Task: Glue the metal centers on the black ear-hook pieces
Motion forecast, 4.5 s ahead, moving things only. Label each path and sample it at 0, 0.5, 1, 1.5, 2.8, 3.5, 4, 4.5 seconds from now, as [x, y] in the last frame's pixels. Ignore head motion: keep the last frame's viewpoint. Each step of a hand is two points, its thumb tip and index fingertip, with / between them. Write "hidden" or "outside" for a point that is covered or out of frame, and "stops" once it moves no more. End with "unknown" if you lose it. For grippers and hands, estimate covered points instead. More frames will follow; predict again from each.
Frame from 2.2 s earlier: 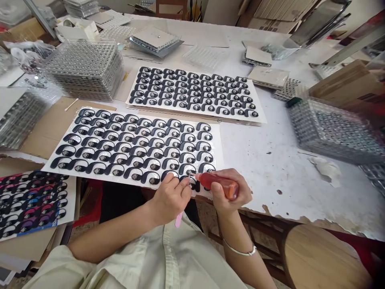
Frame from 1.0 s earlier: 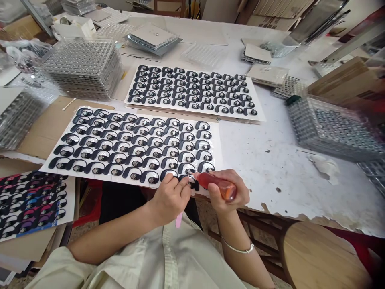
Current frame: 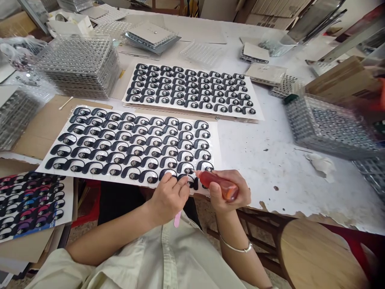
red glue squeeze bottle: [217, 185] [216, 186] [219, 188] [220, 188] [220, 189] [221, 190] [217, 190] [212, 192]
pink tweezers: [179, 210] [179, 210] [179, 210] [177, 208] [165, 198] stops
left hand: [186, 184]/[184, 191] [187, 186]/[186, 189] [187, 185]/[185, 191] [185, 186]/[186, 189] [173, 182]/[179, 183] stops
right hand: [208, 181]/[218, 175] [206, 183]/[217, 177] [210, 183]/[220, 177] [212, 184]/[221, 179] [213, 185]/[220, 180] [214, 186]/[222, 180] [209, 186]/[217, 180] [202, 191]/[213, 183]

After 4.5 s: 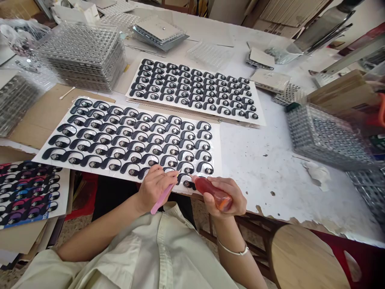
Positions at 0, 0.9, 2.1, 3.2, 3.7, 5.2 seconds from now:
red glue squeeze bottle: [212, 193] [248, 187] [221, 198] [212, 200] [215, 199] [217, 204]
pink tweezers: [164, 195] [166, 214] [176, 229] stops
left hand: [173, 181]/[178, 181] [178, 192]/[181, 198] [184, 199]/[182, 205] stops
right hand: [202, 191]/[213, 184] [273, 193]/[254, 184] [217, 195]/[223, 187] [199, 195]/[211, 188] [205, 195]/[218, 189] [207, 200]/[219, 194]

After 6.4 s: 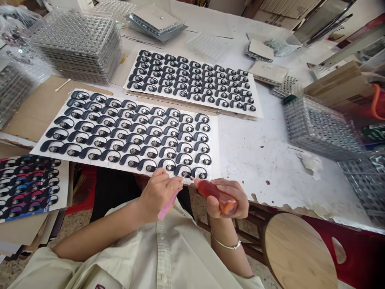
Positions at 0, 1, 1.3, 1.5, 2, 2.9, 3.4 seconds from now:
pink tweezers: [169, 202] [168, 199] [158, 195] [152, 189] [149, 184] stops
left hand: [180, 184]/[184, 188] [177, 185]/[183, 188] [172, 180]/[176, 182] [165, 176]/[168, 176] [162, 174]/[163, 173] stops
right hand: [207, 195]/[221, 188] [212, 193]/[221, 185] [217, 190]/[224, 182] [216, 190]/[223, 182] [213, 192]/[222, 184] [217, 198]/[222, 188] [207, 198]/[219, 189]

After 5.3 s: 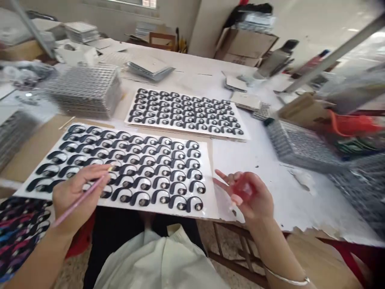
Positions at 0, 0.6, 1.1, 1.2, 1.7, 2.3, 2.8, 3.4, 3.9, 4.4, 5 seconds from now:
red glue squeeze bottle: [244, 189] [246, 173] [263, 174] [268, 158] [239, 149] [229, 153] [224, 152] [223, 152] [223, 153] [222, 153] [228, 154]
pink tweezers: [83, 197] [175, 134] [181, 152] [184, 164] [190, 178] [189, 180] stops
white sheet of black ear-hook pieces: [123, 169] [132, 166] [132, 171] [136, 174] stops
left hand: [110, 176]/[108, 170] [188, 137]/[186, 137] [191, 150]/[191, 152] [196, 158]/[196, 160] [200, 163]/[196, 168] stops
right hand: [250, 173]/[242, 180] [252, 158]/[240, 167] [273, 159]/[256, 167] [285, 143]/[269, 152] [237, 141]/[238, 142] [220, 150]/[228, 146] [213, 149]/[221, 146] [213, 149]/[220, 147] [212, 150]/[221, 147] [212, 149]/[221, 147] [219, 151]/[226, 148]

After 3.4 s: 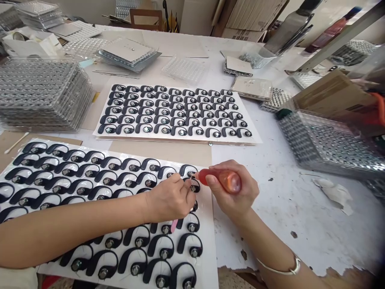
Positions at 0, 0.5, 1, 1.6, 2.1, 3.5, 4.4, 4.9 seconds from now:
red glue squeeze bottle: [220, 179] [220, 179] [219, 179] [227, 180] [224, 180] [225, 183] stops
pink tweezers: [176, 215] [176, 215] [177, 216] [176, 214] [176, 215] [175, 206] [174, 188] [173, 185]
left hand: [190, 189]/[186, 193] [189, 189]/[185, 195] [189, 188]/[186, 192] [189, 188]/[184, 194] [189, 188]/[183, 197] [186, 184]/[181, 193] [186, 183]/[187, 184] [185, 181]/[188, 184]
right hand: [206, 173]/[216, 170] [205, 173]/[217, 170] [204, 173]/[217, 171] [214, 174]/[224, 171] [208, 174]/[220, 170] [210, 176]/[222, 175] [213, 175]/[223, 174] [213, 175]/[224, 175]

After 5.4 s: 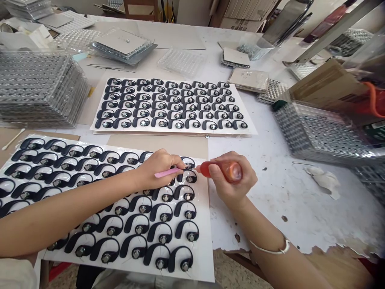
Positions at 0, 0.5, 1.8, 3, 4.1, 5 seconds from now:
red glue squeeze bottle: [221, 170] [220, 170] [273, 154] [220, 181] [225, 185] [221, 185]
pink tweezers: [170, 172] [169, 169] [169, 182] [171, 222] stops
left hand: [182, 171]/[184, 171] [182, 170]/[184, 172] [184, 174]/[184, 176] [188, 196]/[182, 199] stops
right hand: [209, 164]/[219, 163] [209, 164]/[218, 162] [284, 140]/[276, 155] [206, 177]/[216, 172] [210, 180]/[220, 174] [205, 181]/[216, 175]

